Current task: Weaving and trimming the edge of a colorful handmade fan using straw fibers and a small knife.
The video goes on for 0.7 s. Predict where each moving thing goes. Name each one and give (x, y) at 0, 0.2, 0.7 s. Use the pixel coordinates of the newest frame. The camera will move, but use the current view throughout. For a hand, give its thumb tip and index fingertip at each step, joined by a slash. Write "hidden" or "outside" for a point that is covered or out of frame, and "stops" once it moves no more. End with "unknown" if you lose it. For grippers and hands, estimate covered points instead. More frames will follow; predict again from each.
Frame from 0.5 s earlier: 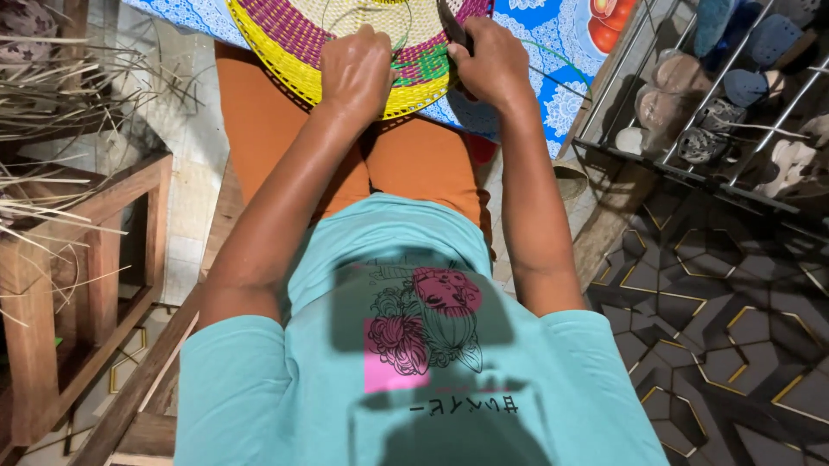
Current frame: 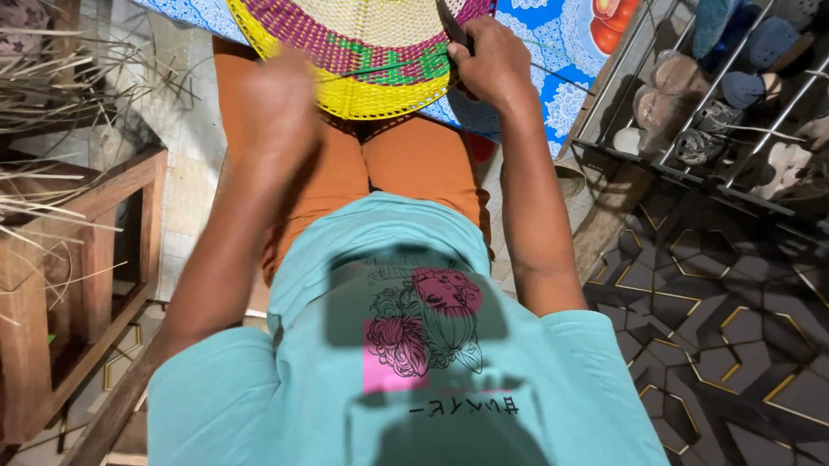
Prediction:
green straw strand: (365, 70) (302, 69) (380, 21)
left hand: (282, 66)/(290, 78) (161, 89)/(146, 65) (398, 66)/(377, 61)

